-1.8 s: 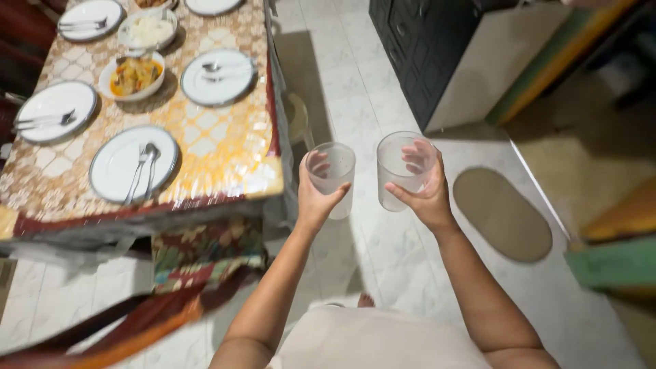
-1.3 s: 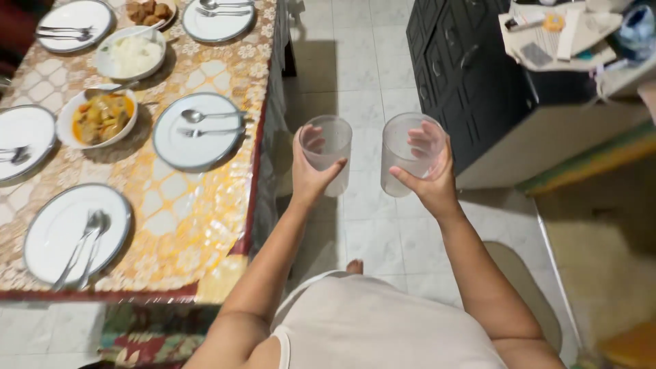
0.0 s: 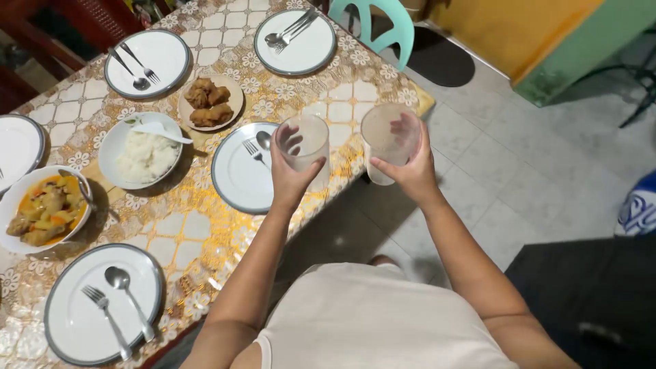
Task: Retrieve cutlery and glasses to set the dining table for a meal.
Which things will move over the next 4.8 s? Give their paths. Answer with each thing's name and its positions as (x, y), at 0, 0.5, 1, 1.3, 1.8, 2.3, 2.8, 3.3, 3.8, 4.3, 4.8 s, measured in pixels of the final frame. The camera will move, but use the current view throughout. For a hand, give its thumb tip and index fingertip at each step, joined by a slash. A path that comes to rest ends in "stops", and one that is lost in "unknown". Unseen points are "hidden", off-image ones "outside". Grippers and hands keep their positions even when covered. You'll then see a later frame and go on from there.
clear plastic tumbler: (388, 141) (316, 75) (277, 97) (281, 100) (288, 103) (288, 103) (288, 103) (288, 103) hidden hidden hidden
clear plastic tumbler: (303, 149) (258, 127) (231, 145) (238, 138) (218, 165) (125, 289) (98, 253) (102, 243) (68, 305) hidden hidden
left hand: (325, 161)/(286, 124) (281, 135)/(230, 130) (260, 157)/(208, 161) (264, 152)/(213, 154) (250, 169)/(192, 183) (179, 265)/(104, 293) (105, 318)/(67, 324) (88, 329)/(74, 327) outside outside outside
right hand: (372, 159)/(402, 113) (312, 96)/(312, 50) (274, 111)/(273, 75) (279, 115)/(276, 81) (251, 154)/(215, 107) (166, 301)/(116, 253) (123, 263)/(98, 220) (124, 255)/(102, 208) outside outside outside

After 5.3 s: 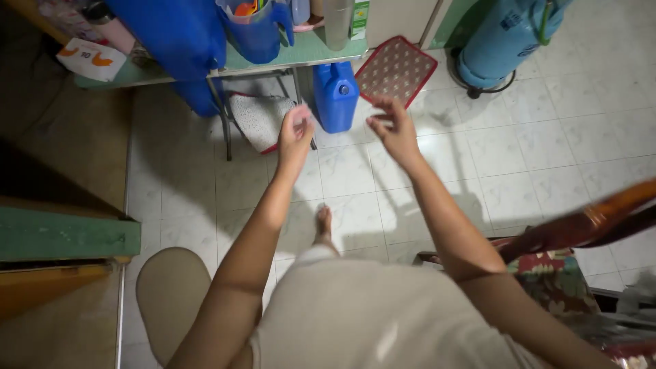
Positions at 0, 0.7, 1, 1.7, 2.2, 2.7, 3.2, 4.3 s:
clear plastic tumbler: (337, 21) outside outside outside outside outside outside outside
clear plastic tumbler: (337, 29) outside outside outside outside outside outside outside
left hand: (312, 123)/(306, 108) (348, 24)/outside (350, 17)/outside (398, 8)/outside (552, 26)/outside outside outside outside
right hand: (369, 121)/(376, 100) (363, 19)/(362, 1) (358, 5)/outside outside outside outside outside outside

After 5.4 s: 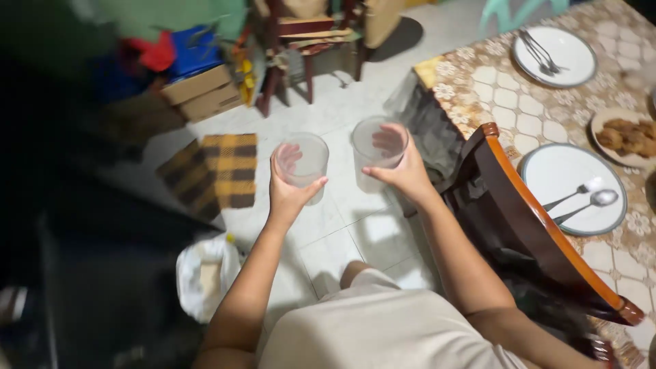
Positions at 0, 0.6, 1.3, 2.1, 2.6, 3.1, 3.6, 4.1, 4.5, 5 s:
clear plastic tumbler: (378, 151) (426, 1) (573, 60) (574, 81) stops
clear plastic tumbler: (301, 166) (364, 26) (498, 17) (533, 48) (541, 72) (594, 140) (642, 184) outside outside outside
left hand: (326, 182)/(287, 145) (380, 22)/outside (504, 8)/outside (538, 36)/(563, 12) (531, 51)/(572, 30) (559, 113)/(631, 89) (616, 166)/outside outside outside outside
right hand: (366, 172)/(383, 127) (410, 12)/outside (557, 51)/(595, 65) (557, 77)/(598, 89) (530, 26)/(586, 40) (571, 95)/(639, 112) (623, 144)/outside outside outside outside

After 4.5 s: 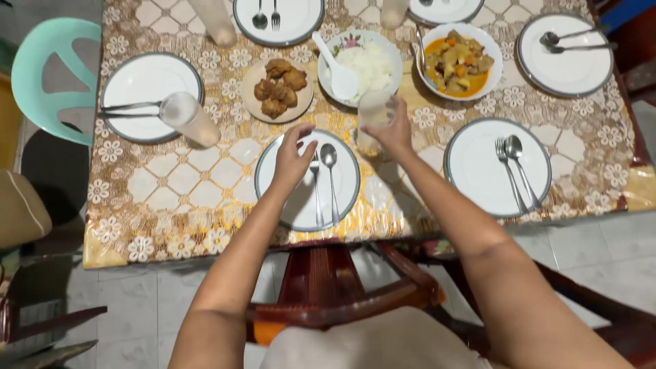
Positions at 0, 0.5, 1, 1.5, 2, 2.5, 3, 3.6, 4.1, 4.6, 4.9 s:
clear plastic tumbler: (375, 121) (369, 123) (365, 135) stops
left hand: (316, 142)/(311, 125) (319, 143)/(317, 129) (359, 157)/(353, 134) (632, 325)/(649, 296) outside outside outside outside outside outside outside
right hand: (361, 128)/(393, 95) (357, 139)/(393, 96) (387, 160)/(422, 114) outside outside outside outside outside outside outside outside

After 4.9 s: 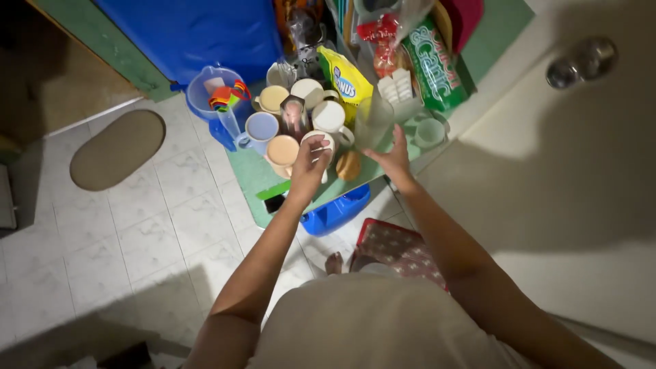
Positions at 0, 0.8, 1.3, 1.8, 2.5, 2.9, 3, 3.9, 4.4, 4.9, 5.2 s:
clear plastic tumbler: (375, 121) (394, 114) (243, 248) outside outside outside outside outside outside outside outside
clear plastic tumbler: (372, 128) (394, 118) (252, 253) outside outside outside outside outside outside outside outside
left hand: (327, 151)/(321, 137) (329, 136)/(321, 118) (203, 277)/(193, 260) outside outside outside outside outside outside outside outside
right hand: (363, 149)/(394, 121) (376, 141)/(397, 107) (274, 284)/(235, 230) outside outside outside outside outside outside outside outside

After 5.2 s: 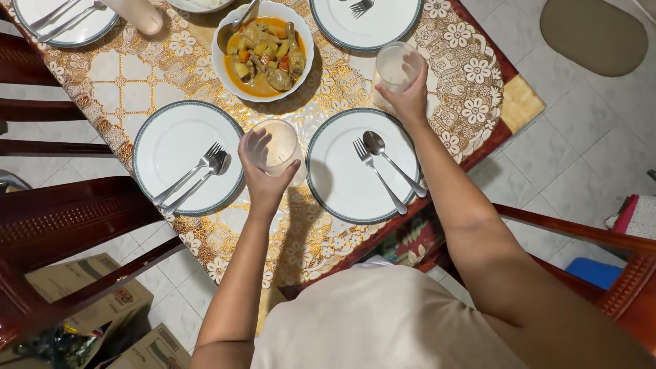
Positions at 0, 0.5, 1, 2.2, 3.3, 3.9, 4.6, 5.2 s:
clear plastic tumbler: (275, 150) (278, 138) (246, 126) (267, 150) stops
clear plastic tumbler: (397, 72) (395, 90) stops
left hand: (299, 163)/(251, 130) (300, 156)/(244, 126) (231, 169)/(202, 153) (327, 329)/(329, 305) outside outside outside outside
right hand: (376, 88)/(413, 51) (284, 176)/(289, 96) (237, 149)/(236, 96) (360, 359)/(369, 340) outside outside outside outside

